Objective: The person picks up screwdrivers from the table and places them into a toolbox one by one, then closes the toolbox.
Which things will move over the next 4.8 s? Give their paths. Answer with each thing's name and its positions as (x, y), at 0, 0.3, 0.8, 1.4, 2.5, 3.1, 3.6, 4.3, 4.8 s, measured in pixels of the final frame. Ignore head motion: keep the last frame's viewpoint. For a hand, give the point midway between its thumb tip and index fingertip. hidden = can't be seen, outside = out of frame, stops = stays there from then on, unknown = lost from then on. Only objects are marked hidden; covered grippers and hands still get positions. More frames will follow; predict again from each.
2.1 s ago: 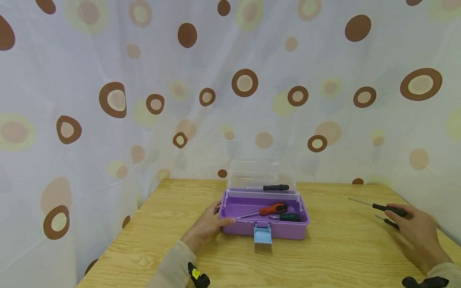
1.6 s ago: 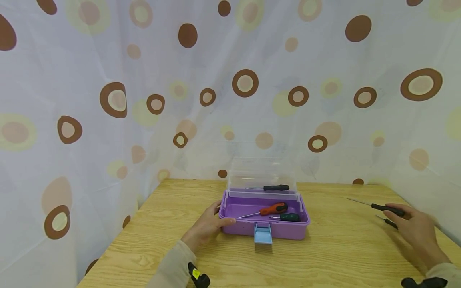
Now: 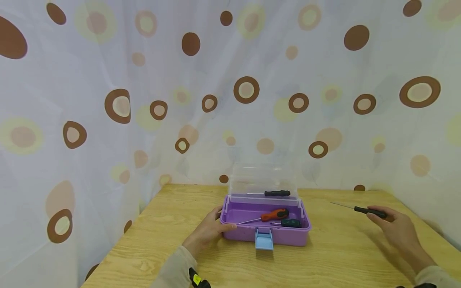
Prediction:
long thin black screwdriver: (363, 210) (357, 209) (343, 204) (314, 196) (297, 192) (289, 192) (285, 193) (283, 198) (283, 198)
right hand: (367, 207) (361, 206) (347, 201) (320, 193) (296, 189) (289, 191) (287, 192) (298, 187) (319, 188)

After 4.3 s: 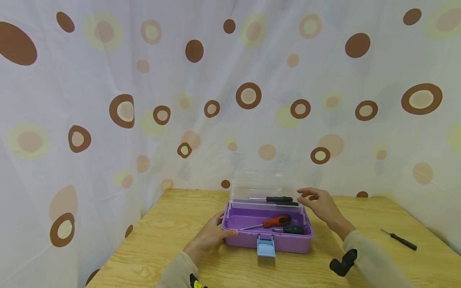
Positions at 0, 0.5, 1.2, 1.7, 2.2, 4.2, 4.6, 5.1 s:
short black screwdriver: (402, 241) (402, 241) (402, 241) hidden hidden hidden (398, 230) (385, 219)
right hand: (300, 193) (322, 194) (340, 196) (363, 202) (371, 207) unknown

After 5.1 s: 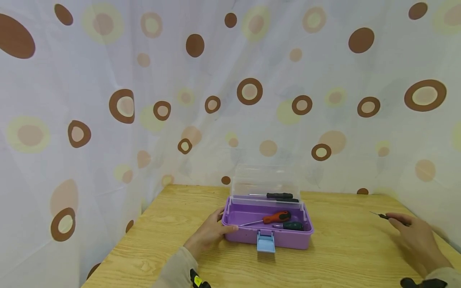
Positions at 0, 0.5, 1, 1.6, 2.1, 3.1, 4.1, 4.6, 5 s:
short black screwdriver: (385, 217) (362, 206) (336, 198) (317, 194) (303, 193) (283, 192) (284, 195) hidden hidden
right hand: (387, 212) (362, 201) (339, 195) (321, 190) (307, 189) (289, 187) (295, 185) (306, 183) (312, 183)

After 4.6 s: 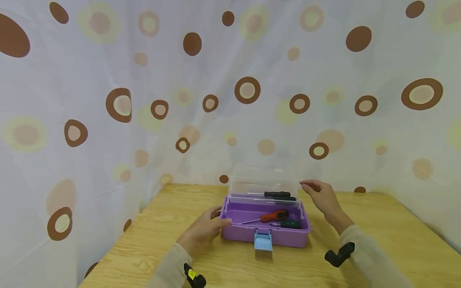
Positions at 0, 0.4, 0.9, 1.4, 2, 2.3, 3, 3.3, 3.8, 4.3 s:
left hand: (233, 210) (224, 198) (222, 185) (223, 180) (238, 178) stops
right hand: (303, 182) (309, 182) (313, 177) (312, 176) (301, 177) (300, 181) (301, 180) stops

